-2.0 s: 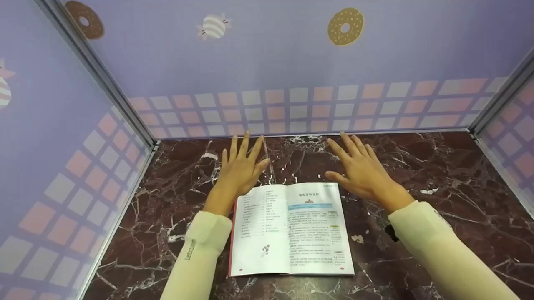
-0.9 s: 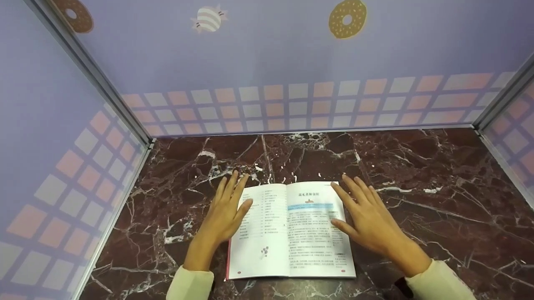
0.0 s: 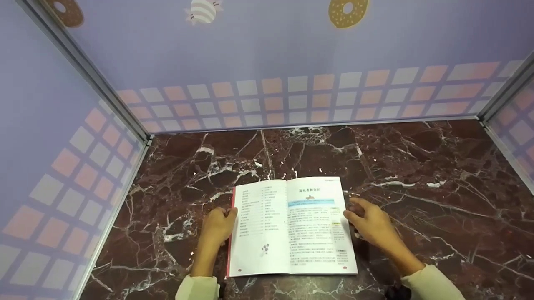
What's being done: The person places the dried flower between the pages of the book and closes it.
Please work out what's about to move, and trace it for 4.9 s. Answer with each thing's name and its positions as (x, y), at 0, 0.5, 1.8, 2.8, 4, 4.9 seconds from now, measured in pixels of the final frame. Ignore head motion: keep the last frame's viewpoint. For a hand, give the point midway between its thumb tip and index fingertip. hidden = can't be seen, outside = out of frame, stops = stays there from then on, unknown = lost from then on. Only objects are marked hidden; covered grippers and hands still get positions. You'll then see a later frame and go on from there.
right hand: (344, 201) (343, 203) (390, 198) (421, 213) (423, 217) (414, 206)

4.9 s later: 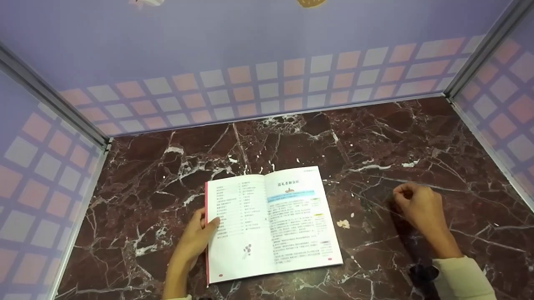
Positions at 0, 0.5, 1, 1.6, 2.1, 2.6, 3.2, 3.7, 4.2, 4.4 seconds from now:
dried green flower sprig: (394, 205) (396, 205) (391, 205) (381, 203) (371, 202) (364, 201) (356, 203) (347, 205) (338, 205) (335, 205)
right hand: (392, 189) (392, 186) (390, 186) (382, 186) (374, 185) (364, 184) (356, 186) (346, 188) (337, 190) (334, 191)

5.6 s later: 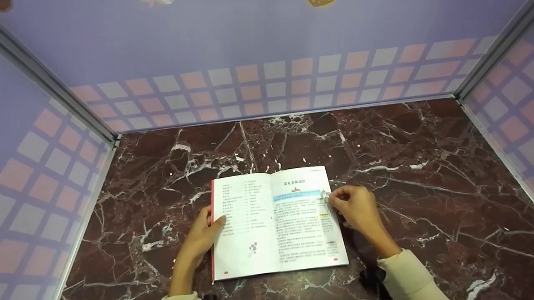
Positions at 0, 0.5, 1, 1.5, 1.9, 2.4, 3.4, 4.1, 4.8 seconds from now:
dried green flower sprig: (331, 205) (324, 206) (318, 208) (314, 209) (313, 209) (312, 210) stops
right hand: (328, 195) (322, 197) (315, 199) (312, 200) (311, 201) (309, 202) (308, 205) (310, 201) (322, 186)

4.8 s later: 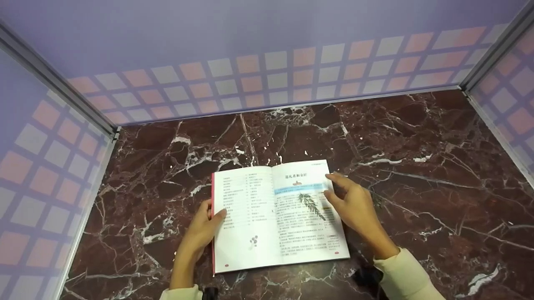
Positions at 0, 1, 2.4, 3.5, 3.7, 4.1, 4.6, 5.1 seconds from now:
right hand: (323, 179) (322, 180) (329, 183) (326, 193) (327, 191) (326, 185) (324, 185) (326, 175)

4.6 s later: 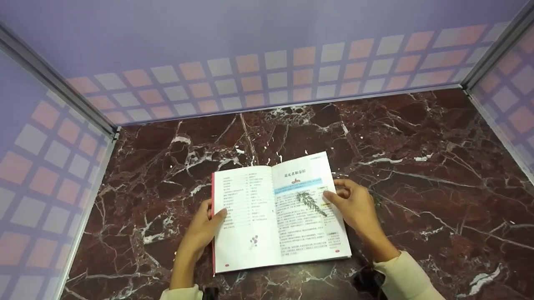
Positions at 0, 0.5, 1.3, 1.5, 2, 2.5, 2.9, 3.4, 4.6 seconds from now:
left hand: (221, 200) (221, 199) (220, 198) (220, 198) (220, 198) (220, 198) (219, 197) (205, 193) (219, 203)
right hand: (325, 184) (326, 174) (318, 175) (313, 177) (299, 184) (280, 196) (270, 208) (261, 222) (262, 238)

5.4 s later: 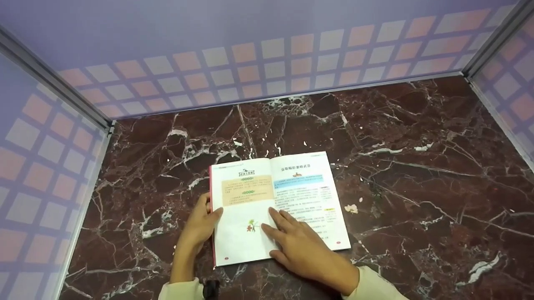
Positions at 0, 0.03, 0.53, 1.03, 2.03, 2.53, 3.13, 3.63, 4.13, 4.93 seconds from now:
right hand: (262, 235) (262, 235) (267, 240) (277, 222) (335, 186) (338, 187) (340, 191) (341, 196) stops

